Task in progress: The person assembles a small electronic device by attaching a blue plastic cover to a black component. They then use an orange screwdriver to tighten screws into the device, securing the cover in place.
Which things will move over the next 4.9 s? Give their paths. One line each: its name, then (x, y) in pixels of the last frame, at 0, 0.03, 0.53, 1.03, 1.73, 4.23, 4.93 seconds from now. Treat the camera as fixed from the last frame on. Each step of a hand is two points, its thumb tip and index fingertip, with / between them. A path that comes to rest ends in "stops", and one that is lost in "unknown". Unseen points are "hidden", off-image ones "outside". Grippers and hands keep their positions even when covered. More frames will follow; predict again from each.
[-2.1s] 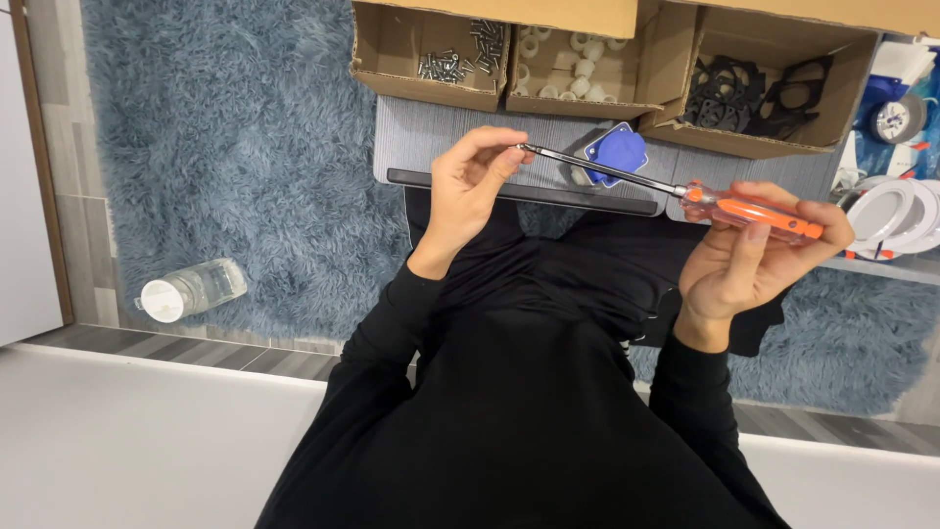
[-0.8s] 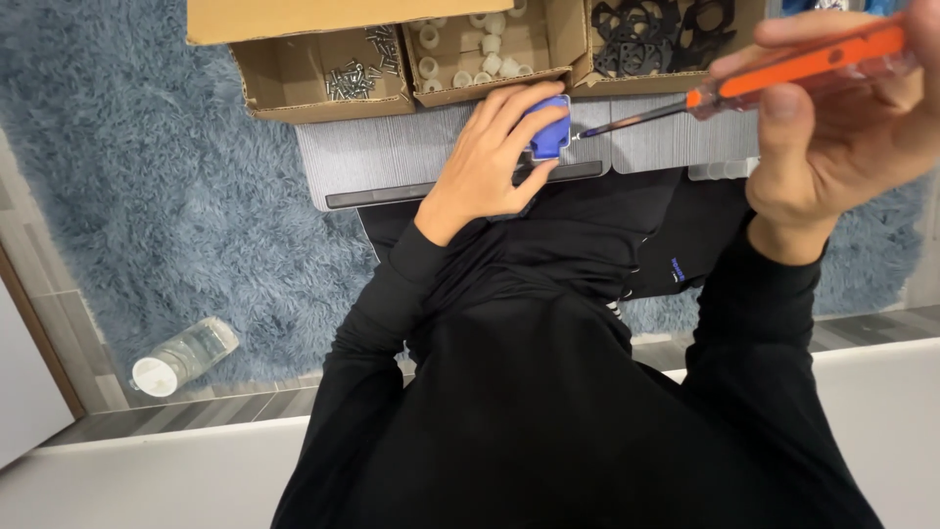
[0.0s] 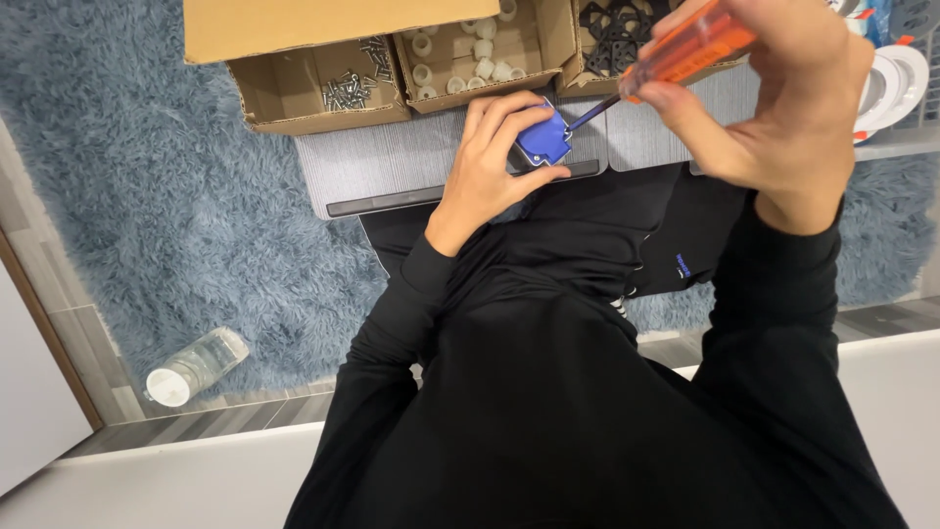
right hand: (636, 74)/outside (630, 72)/outside (634, 74)/outside (609, 69)/(694, 38) (645, 106)/(647, 34) (654, 101)/(670, 16) (588, 92)/(677, 12)

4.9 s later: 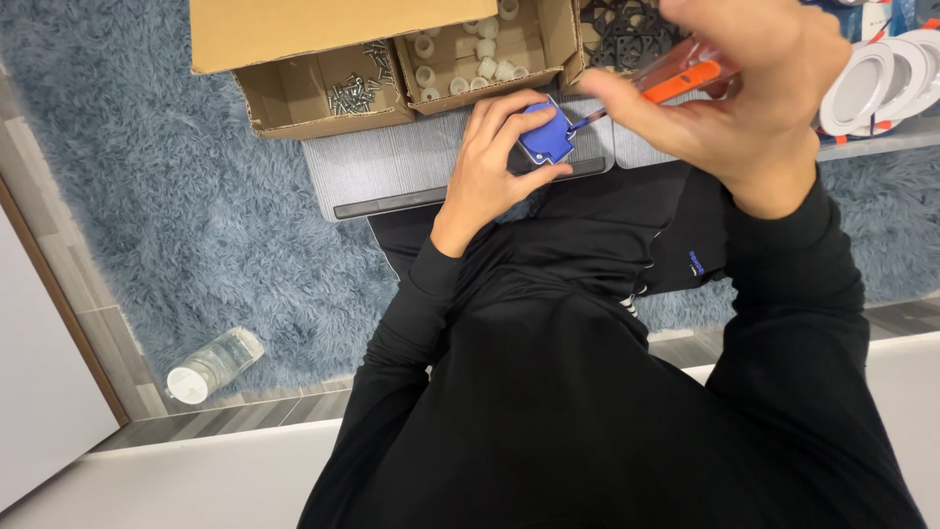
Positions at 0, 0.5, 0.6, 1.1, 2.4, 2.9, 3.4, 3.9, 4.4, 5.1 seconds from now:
orange-handled screwdriver: (643, 91) (626, 90) (625, 89) (627, 95) (698, 96) (763, 111) (686, 127) (666, 115) (663, 114) (653, 121)
white device with blue cover: (543, 137) (543, 138) (544, 137) (544, 137) (541, 136) (539, 135) (539, 140) (542, 137) (541, 132) (550, 167)
small silver screw: (571, 132) (570, 134) (570, 133) (570, 133) (568, 130) (564, 138) (531, 115) hidden hidden hidden
left hand: (572, 168)/(551, 114) (572, 169)/(549, 114) (572, 169)/(549, 114) (571, 169)/(549, 115) (568, 161)/(547, 113) (573, 160)/(534, 97) (563, 167)/(522, 109) (555, 159)/(531, 114) (549, 156)/(532, 122) (543, 175)/(540, 152)
right hand: (585, 87)/(671, 2) (629, 95)/(651, 0) (611, 87)/(653, 7) (648, 96)/(635, 13) (731, 85)/(902, 54) (819, 104)/(896, 84) (708, 127)/(742, 108) (682, 122)/(698, 109) (701, 112)/(708, 115) (555, 178)/(567, 116)

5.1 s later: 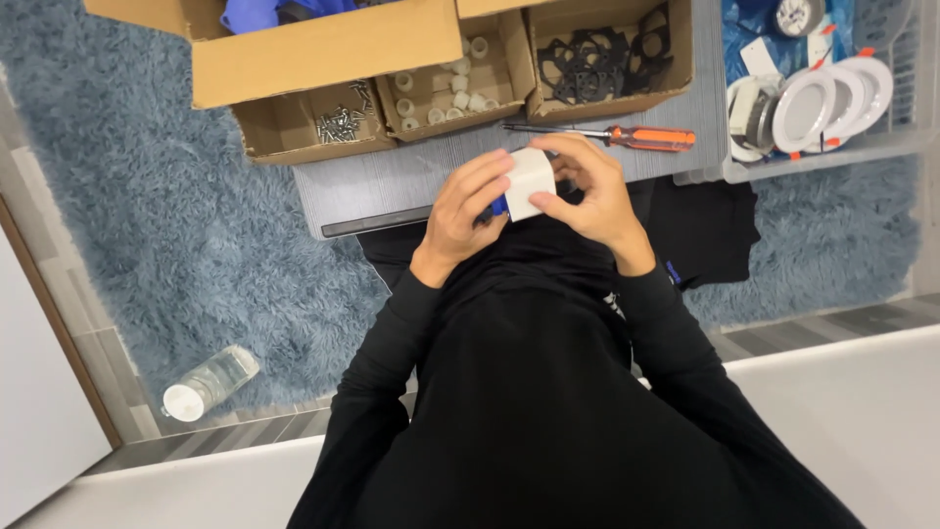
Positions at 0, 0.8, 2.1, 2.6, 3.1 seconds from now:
white device with blue cover: (523, 185) (508, 191) (511, 185) (497, 191) (498, 185)
left hand: (517, 192)/(511, 171) (515, 225)/(493, 160) (508, 221)/(496, 172) (497, 211)/(475, 150) (500, 218)/(476, 148)
right hand: (528, 195)/(537, 139) (536, 199)/(532, 143) (539, 201)/(527, 132) (510, 216)/(514, 151) (518, 211)/(520, 146)

